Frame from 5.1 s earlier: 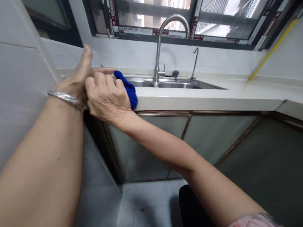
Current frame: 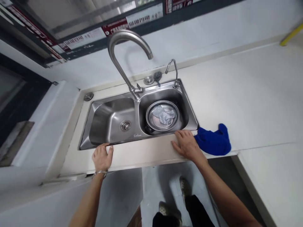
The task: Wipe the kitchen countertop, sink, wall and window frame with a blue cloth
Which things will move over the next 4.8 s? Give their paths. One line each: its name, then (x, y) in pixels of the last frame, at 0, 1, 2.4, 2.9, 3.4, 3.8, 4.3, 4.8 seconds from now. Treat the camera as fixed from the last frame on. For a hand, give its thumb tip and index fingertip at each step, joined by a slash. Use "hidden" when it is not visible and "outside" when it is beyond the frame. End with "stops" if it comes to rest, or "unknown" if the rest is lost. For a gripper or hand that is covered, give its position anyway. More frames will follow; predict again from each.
blue cloth: (214, 141) (214, 141) (214, 141) (214, 141) (214, 141) (214, 141) (207, 133) (254, 137)
left hand: (110, 147)/(109, 145) (113, 146)/(112, 145) (116, 148)/(113, 145) (129, 144)/(125, 137) (156, 138)/(157, 130) (147, 126)/(149, 120) (171, 134)/(174, 128) (169, 135)/(171, 129)
right hand: (173, 141)/(174, 136) (175, 139)/(176, 134) (179, 139)/(178, 136) (176, 134)/(174, 132) (175, 132)/(174, 132) (189, 128)/(193, 119) (201, 127)/(209, 128) (238, 135)/(254, 130)

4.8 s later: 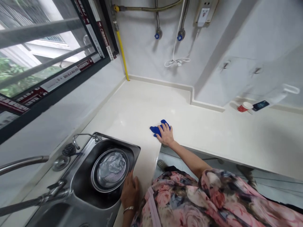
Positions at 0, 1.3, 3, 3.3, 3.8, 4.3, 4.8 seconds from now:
blue cloth: (160, 129) (123, 108) (140, 141) (126, 132) (148, 109) (130, 120) (113, 136)
left hand: (135, 176)/(132, 170) (135, 183)/(132, 176) unknown
right hand: (157, 133)/(158, 124) (120, 113)/(120, 108) (141, 146)/(138, 140) (127, 136)/(125, 131) (147, 111)/(148, 108) (128, 124)/(130, 120) (116, 142)/(110, 139)

